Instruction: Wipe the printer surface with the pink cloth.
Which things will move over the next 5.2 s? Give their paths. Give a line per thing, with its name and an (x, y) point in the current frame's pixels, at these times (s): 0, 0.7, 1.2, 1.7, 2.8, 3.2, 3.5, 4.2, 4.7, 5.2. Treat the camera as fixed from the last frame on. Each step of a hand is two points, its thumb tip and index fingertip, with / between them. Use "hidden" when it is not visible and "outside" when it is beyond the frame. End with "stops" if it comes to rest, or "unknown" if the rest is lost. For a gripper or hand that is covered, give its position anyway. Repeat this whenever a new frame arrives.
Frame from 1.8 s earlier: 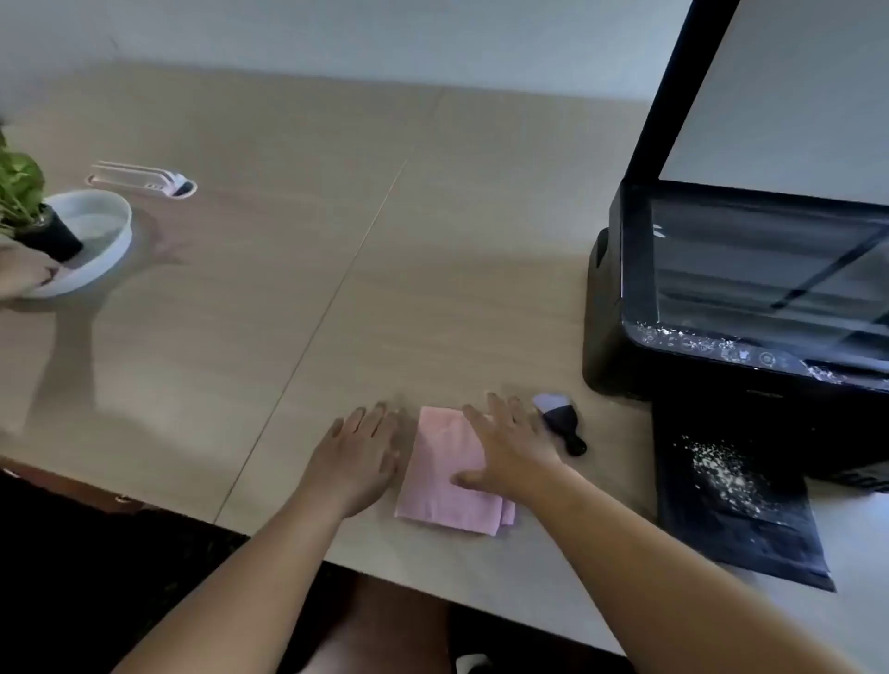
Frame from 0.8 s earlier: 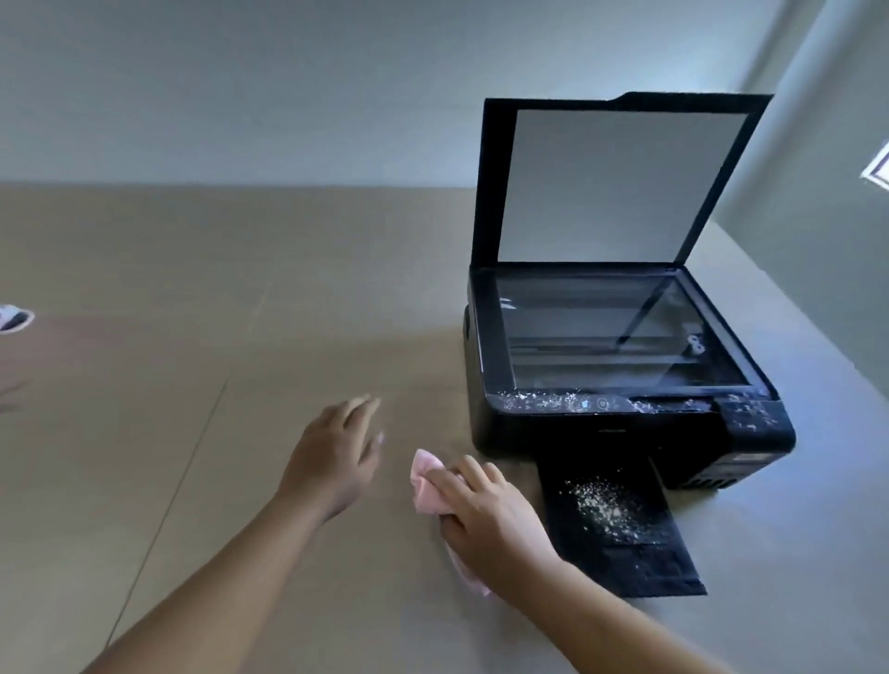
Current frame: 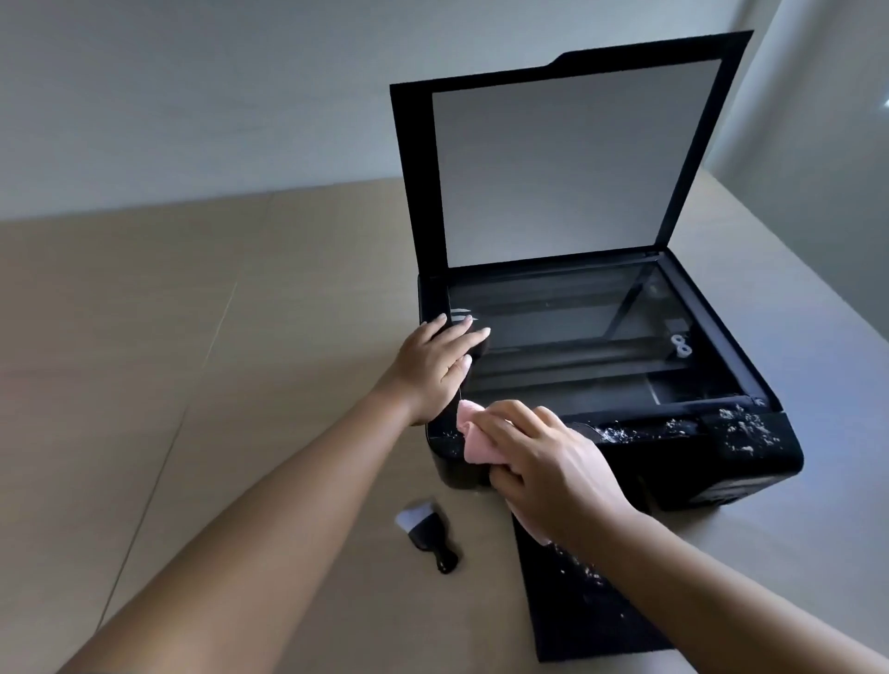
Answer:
pink cloth: (478, 441) (434, 451) (458, 471) (485, 465) (475, 464) (527, 457) (577, 469) (517, 456) (529, 463) (604, 471)
right hand: (497, 462)/(473, 415) (439, 474)/(451, 429) (488, 501)/(473, 428) (502, 505)/(497, 426) (496, 486)/(484, 418) (535, 493)/(534, 413) (581, 511)/(591, 428) (529, 502)/(528, 410) (538, 490)/(528, 416) (611, 498)/(610, 425)

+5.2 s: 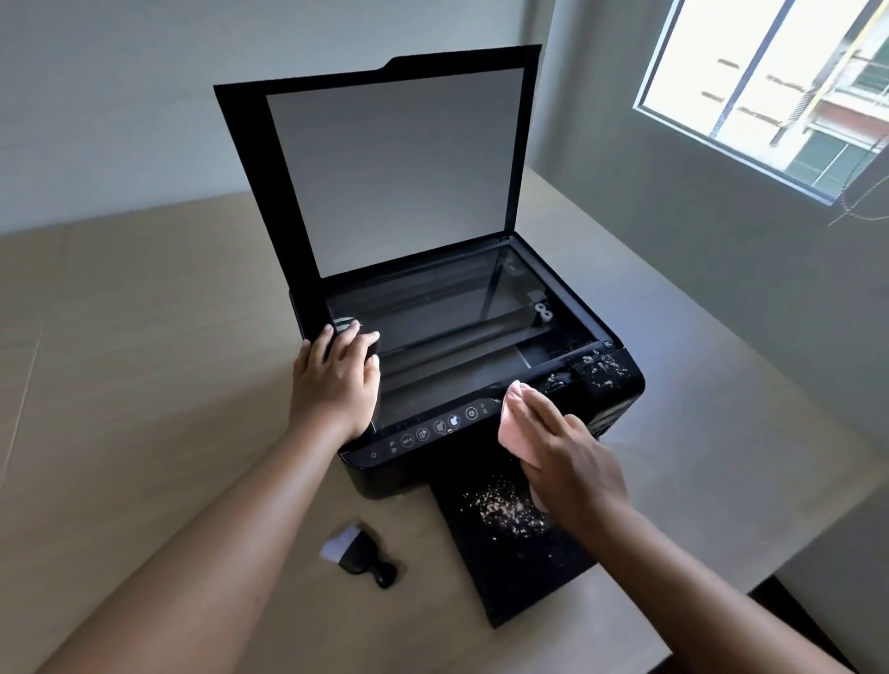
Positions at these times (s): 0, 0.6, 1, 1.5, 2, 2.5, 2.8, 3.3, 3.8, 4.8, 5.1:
pink cloth: (515, 432) (559, 407) (550, 408) (531, 425) (563, 405) (602, 395) (621, 390) (620, 390) (609, 388) (569, 408) (568, 406)
left hand: (371, 357)/(372, 335) (386, 362)/(370, 337) (384, 361)/(373, 338) (384, 363)/(374, 339) (484, 353)/(455, 326) (491, 359)/(461, 333) stops
right hand: (526, 454)/(511, 390) (578, 434)/(566, 374) (569, 449)/(551, 369) (553, 447)/(519, 383) (576, 423)/(551, 357) (613, 416)/(592, 360) (626, 406)/(623, 349) (623, 403)/(620, 345) (615, 401)/(601, 355) (580, 424)/(556, 372) (586, 422)/(572, 372)

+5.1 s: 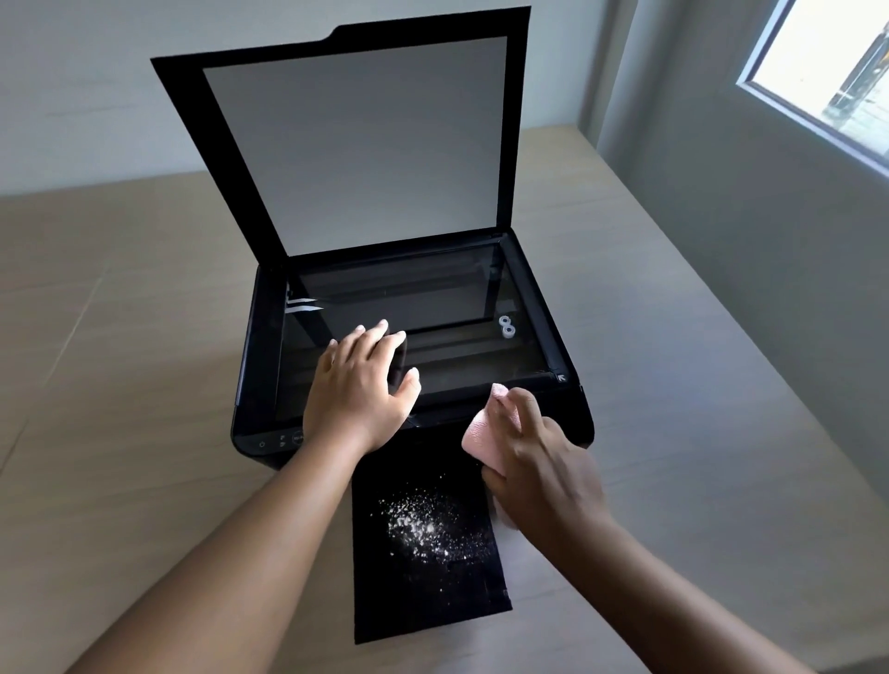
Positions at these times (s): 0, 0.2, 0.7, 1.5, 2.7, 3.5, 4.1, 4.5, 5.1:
pink cloth: (481, 439) (492, 434) (408, 447) (460, 449) (542, 450) (483, 429) (481, 422) (465, 431) (437, 432)
left hand: (412, 371)/(399, 336) (412, 371)/(399, 336) (354, 376)/(356, 347) (348, 385)/(341, 348) (345, 387)/(340, 353) (347, 384)/(336, 347) (319, 385)/(311, 344) stops
right hand: (492, 462)/(499, 403) (503, 463)/(504, 398) (417, 463)/(414, 404) (458, 422)/(480, 416) (545, 413)/(561, 367) (481, 410)/(510, 363) (471, 438)/(513, 381) (469, 448)/(490, 381) (436, 448)/(461, 379)

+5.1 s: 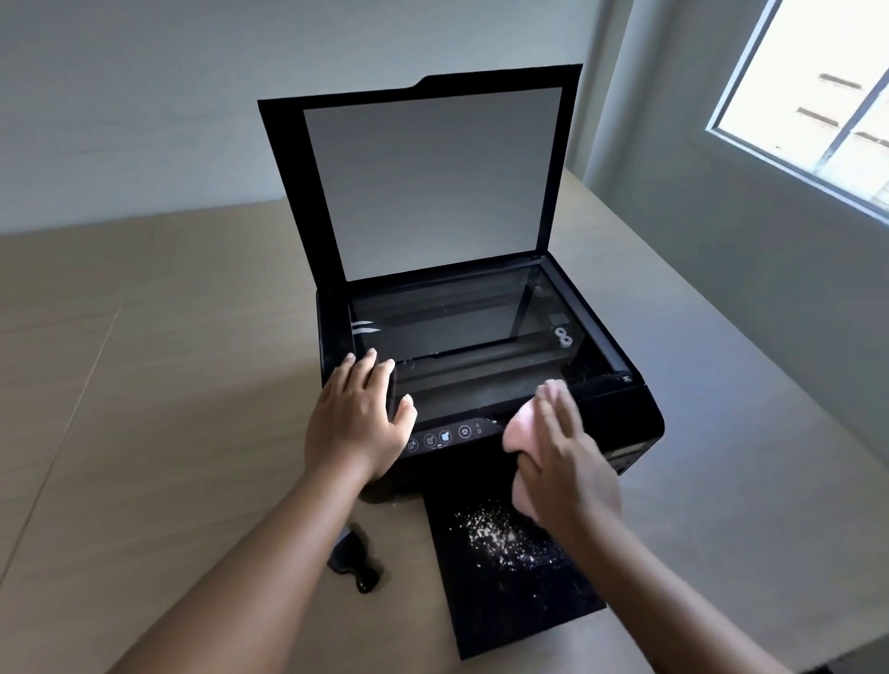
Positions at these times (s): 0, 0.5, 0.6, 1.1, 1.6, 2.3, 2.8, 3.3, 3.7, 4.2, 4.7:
pink cloth: (522, 435) (539, 434) (503, 461) (611, 436) (518, 456) (628, 412) (617, 422) (505, 459) (546, 437) (470, 466) (494, 472)
left hand: (405, 398)/(385, 361) (405, 396)/(386, 360) (404, 397)/(385, 361) (421, 395)/(392, 348) (445, 391)/(405, 344) (437, 390)/(405, 347) (440, 386)/(409, 347) (413, 393)/(397, 360) (410, 390)/(403, 363) (378, 398)/(398, 370) (380, 398)/(399, 368)
right hand: (523, 450)/(541, 384) (542, 450)/(557, 382) (515, 476)/(505, 402) (615, 425)/(625, 376) (531, 473)/(512, 401) (630, 407)/(600, 360) (619, 424)/(611, 372) (517, 473)/(496, 408) (551, 445)/(554, 387) (484, 493)/(468, 417) (493, 505)/(490, 432)

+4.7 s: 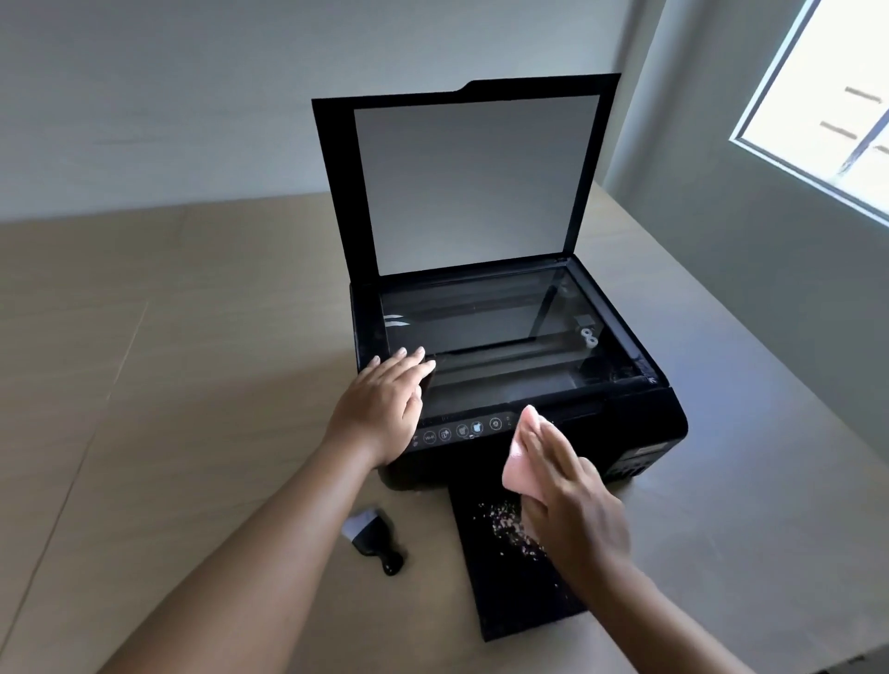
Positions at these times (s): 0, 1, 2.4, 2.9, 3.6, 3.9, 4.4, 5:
pink cloth: (521, 463) (421, 467) (549, 434) (534, 446) (540, 433) (531, 437) (498, 455) (517, 441)
left hand: (412, 388)/(429, 361) (391, 361)/(405, 334) (450, 383)/(433, 346) stops
right hand: (520, 494)/(518, 425) (433, 492)/(424, 418) (575, 433)/(580, 420) (594, 439)/(570, 432) (590, 425)/(597, 418) (563, 434)/(580, 431) (526, 443)/(565, 426) (528, 443)/(575, 431)

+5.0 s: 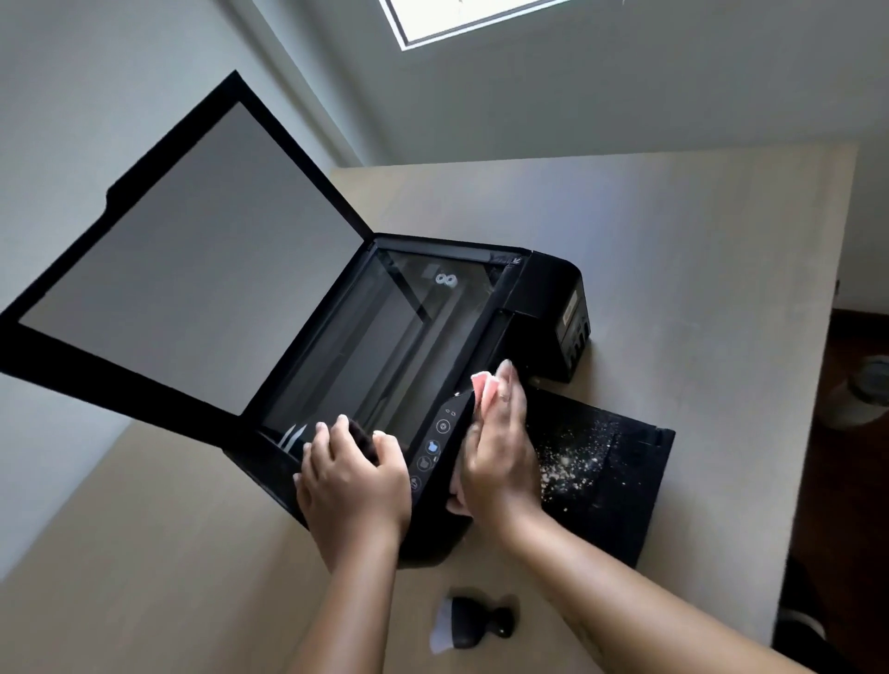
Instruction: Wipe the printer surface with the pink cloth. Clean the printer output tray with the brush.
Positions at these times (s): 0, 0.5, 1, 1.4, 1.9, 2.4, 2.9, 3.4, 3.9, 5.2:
pink cloth: (474, 421) (432, 477) (446, 493) (423, 539) (492, 413) (510, 529) (581, 450) (547, 515) outside outside
small black brush with white bristles: (469, 623) (469, 623) (469, 623) (469, 623) (469, 623) (469, 623) (469, 623) (469, 623) (469, 623) (510, 458)
left hand: (379, 441)/(342, 421) (368, 445)/(338, 419) (366, 452)/(341, 425) (366, 441)/(339, 422) (368, 436)/(340, 424) (365, 431)/(336, 422) (369, 438)/(345, 428) (396, 548)/(358, 526) outside (563, 664)/(508, 618)
right hand: (482, 414)/(506, 363) (435, 487)/(461, 421) (467, 471)/(483, 434) (447, 496)/(450, 469) (519, 370)/(526, 357) (503, 484)/(486, 472) (555, 413)/(527, 394) (503, 490)/(478, 487) outside (523, 461)/(519, 451)

